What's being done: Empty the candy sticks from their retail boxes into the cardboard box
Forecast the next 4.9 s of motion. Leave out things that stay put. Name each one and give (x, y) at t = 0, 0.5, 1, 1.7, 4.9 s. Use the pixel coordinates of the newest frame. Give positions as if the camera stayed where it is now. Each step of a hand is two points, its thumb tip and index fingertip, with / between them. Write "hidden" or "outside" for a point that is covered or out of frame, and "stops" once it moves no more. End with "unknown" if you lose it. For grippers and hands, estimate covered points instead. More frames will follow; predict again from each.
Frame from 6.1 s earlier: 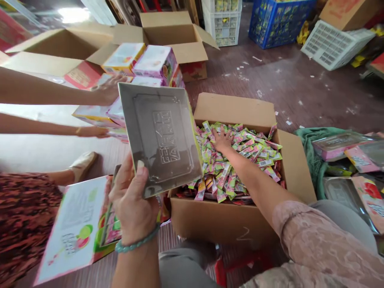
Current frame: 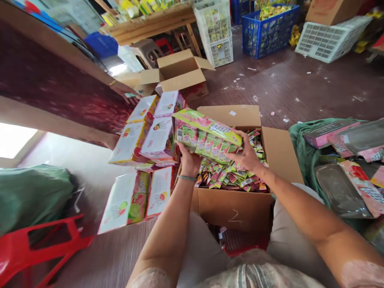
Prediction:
green and pink candy retail box: (207, 136) (216, 145) (210, 141) (224, 135) outside
left hand: (175, 140)/(193, 134) (183, 140)/(197, 137) (173, 140)/(190, 133) (177, 136)/(196, 127) (221, 188)/(225, 185)
right hand: (223, 157)/(230, 132) (237, 135)/(242, 120) (237, 129)/(242, 111) (259, 133)/(256, 114) (267, 151)/(267, 143)

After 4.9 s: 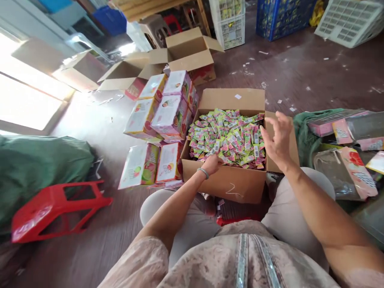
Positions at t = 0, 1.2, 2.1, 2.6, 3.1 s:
green and pink candy retail box: (139, 166) (133, 160) (219, 157) (224, 162) (225, 164)
left hand: (220, 164)/(224, 163) (137, 164)/(131, 162) (217, 159)/(219, 154) (220, 164)/(223, 155) (221, 167)/(221, 159)
right hand: (262, 126)/(264, 121) (237, 129)/(239, 131) (224, 172)/(221, 156) (226, 164)/(225, 155) (229, 166)/(228, 160)

